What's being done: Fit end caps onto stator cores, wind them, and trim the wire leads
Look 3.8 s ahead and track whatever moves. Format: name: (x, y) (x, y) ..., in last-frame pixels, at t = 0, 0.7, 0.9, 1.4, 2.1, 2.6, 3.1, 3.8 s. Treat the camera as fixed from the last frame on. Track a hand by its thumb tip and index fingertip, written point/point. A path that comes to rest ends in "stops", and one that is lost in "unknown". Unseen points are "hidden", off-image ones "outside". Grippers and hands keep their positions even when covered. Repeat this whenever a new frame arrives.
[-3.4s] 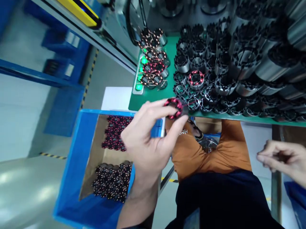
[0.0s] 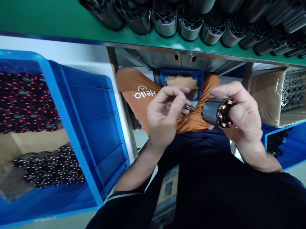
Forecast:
copper-wound stator: (218, 112) (212, 110) (205, 114) (203, 115) (199, 112) (197, 110) (196, 113) (191, 115)
left hand: (185, 97)/(188, 101) (200, 132)/(177, 101) (220, 152)/(199, 107) (210, 113)/(197, 91) (215, 126)/(205, 94) (229, 127)/(208, 93) (235, 132)/(207, 105) (215, 118)/(205, 102)
right hand: (219, 108)/(207, 93) (211, 118)/(207, 88) (194, 125)/(197, 91) (197, 122)/(198, 98) (202, 130)/(206, 119) (219, 111)/(222, 110) (202, 126)/(204, 85) (245, 92)/(244, 89)

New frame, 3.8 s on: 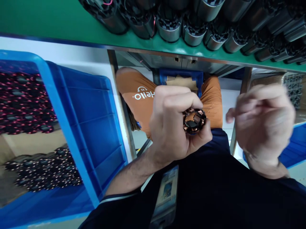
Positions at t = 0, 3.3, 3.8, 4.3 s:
copper-wound stator: (194, 120) (210, 125) (204, 129) hidden
left hand: (217, 123)/(209, 109) (230, 133)/(217, 117) (204, 133)/(219, 138) (36, 18)/(25, 18)
right hand: (248, 101)/(247, 97) (223, 139)/(239, 136) (219, 157)/(238, 143) (211, 119)/(219, 122)

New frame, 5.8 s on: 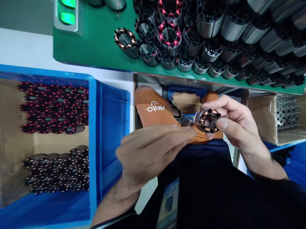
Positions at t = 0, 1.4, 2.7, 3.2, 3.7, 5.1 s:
copper-wound stator: (209, 121) (205, 134) (196, 127) (193, 126) (192, 127) (197, 123)
left hand: (188, 132)/(192, 134) (212, 151)/(205, 114) (216, 127)/(201, 114) (203, 123)/(200, 114) (198, 125)/(194, 114) (202, 142)/(186, 119)
right hand: (213, 123)/(204, 108) (204, 138)/(200, 108) (202, 126)/(199, 114) (197, 126)/(199, 124) (189, 123)/(188, 118) (192, 131)/(203, 129)

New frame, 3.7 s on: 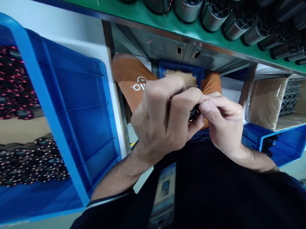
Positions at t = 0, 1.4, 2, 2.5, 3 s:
copper-wound stator: (193, 113) (198, 108) (200, 110) (204, 116) (210, 117)
left hand: (206, 112)/(202, 96) (207, 131)/(190, 103) (206, 115)/(204, 96) (215, 126)/(217, 105) (208, 116)/(217, 102)
right hand: (197, 109)/(197, 102) (202, 121)/(214, 117) (200, 119)/(199, 99) (238, 92)/(229, 97) (216, 111)/(218, 100)

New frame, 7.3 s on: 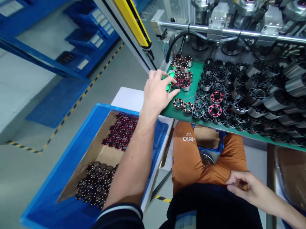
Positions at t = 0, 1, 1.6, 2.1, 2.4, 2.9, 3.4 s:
red-wound stator: (175, 82) (255, 187) (245, 172) (245, 173) (240, 171) (239, 175) (237, 169)
right hand: (224, 189)/(228, 191) (244, 182)/(238, 166) (238, 175)/(238, 158) (237, 177)/(235, 157) (234, 178)/(236, 158) (230, 179)/(229, 156) (237, 177)/(239, 168)

